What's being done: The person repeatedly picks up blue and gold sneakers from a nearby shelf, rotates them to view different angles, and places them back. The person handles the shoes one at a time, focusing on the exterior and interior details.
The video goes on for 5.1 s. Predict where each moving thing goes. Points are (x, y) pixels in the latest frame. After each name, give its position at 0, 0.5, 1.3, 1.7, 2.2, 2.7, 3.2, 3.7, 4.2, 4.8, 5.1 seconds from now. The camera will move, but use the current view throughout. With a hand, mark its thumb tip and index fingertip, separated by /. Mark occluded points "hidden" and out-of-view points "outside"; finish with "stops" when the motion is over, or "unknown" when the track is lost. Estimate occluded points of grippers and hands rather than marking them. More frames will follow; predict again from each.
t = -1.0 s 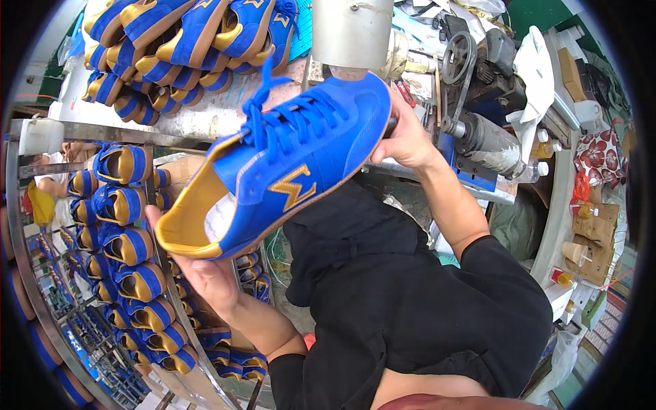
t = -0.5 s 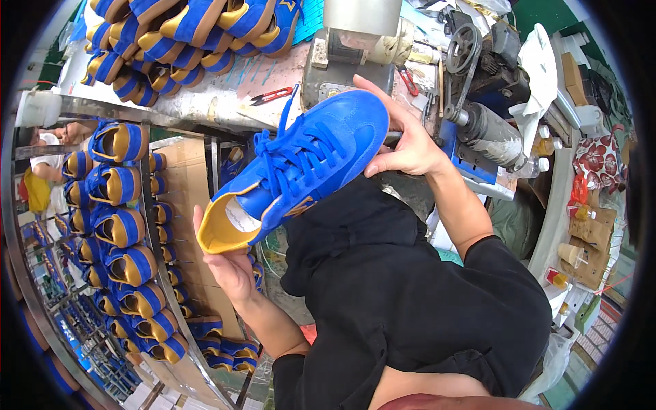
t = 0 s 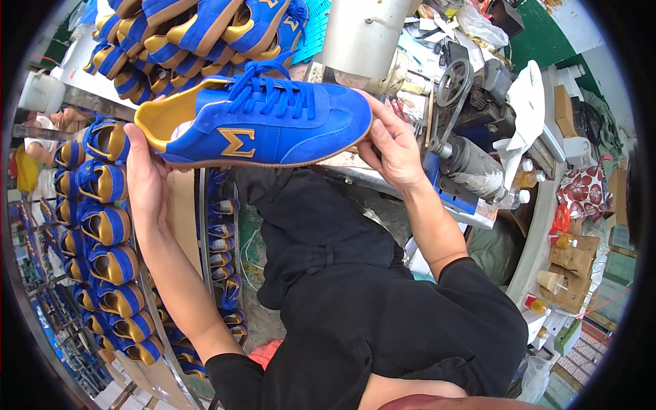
blue and gold sneaker: (254, 121) (268, 102) (264, 175) (278, 194) (277, 190) (304, 182) (319, 155) (389, 135) (357, 132) (345, 204) (349, 212)
left hand: (129, 126)/(163, 107) (138, 79)/(179, 85) (175, 244)/(160, 200) (213, 284)/(181, 231) (167, 296)/(165, 218) (256, 274)/(198, 201) (261, 236)/(193, 151) (306, 177)/(270, 77) (252, 141)/(254, 95) (294, 266)/(290, 220) (318, 238)/(311, 212)
right hand: (376, 120)/(353, 94) (386, 119)/(366, 91) (372, 148)/(352, 120) (375, 143)/(352, 127) (381, 122)/(352, 115) (404, 133)/(381, 112) (422, 125)/(407, 105) (487, 149)/(476, 127) (465, 138)/(448, 127) (402, 146)/(379, 152) (398, 149)/(378, 160)

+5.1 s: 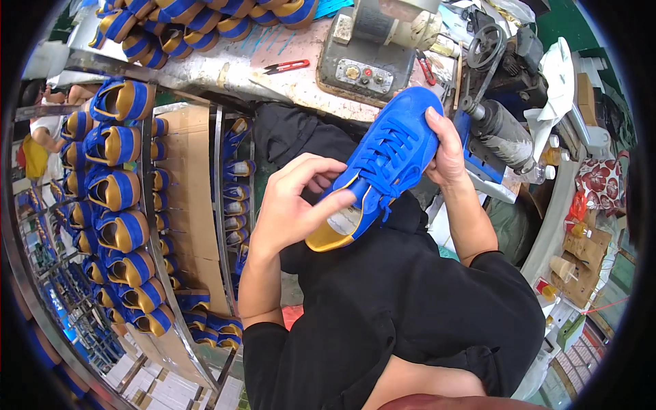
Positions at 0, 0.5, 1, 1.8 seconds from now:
blue and gold sneaker: (379, 167) (394, 136) (366, 118) (336, 159)
left hand: (347, 193)/(339, 165) (361, 105)/(364, 116) (339, 45)/(351, 61) (303, 222)/(269, 175)
right hand: (431, 105)/(409, 116) (459, 76)/(432, 82) (447, 59)/(412, 56) (411, 99)/(376, 89)

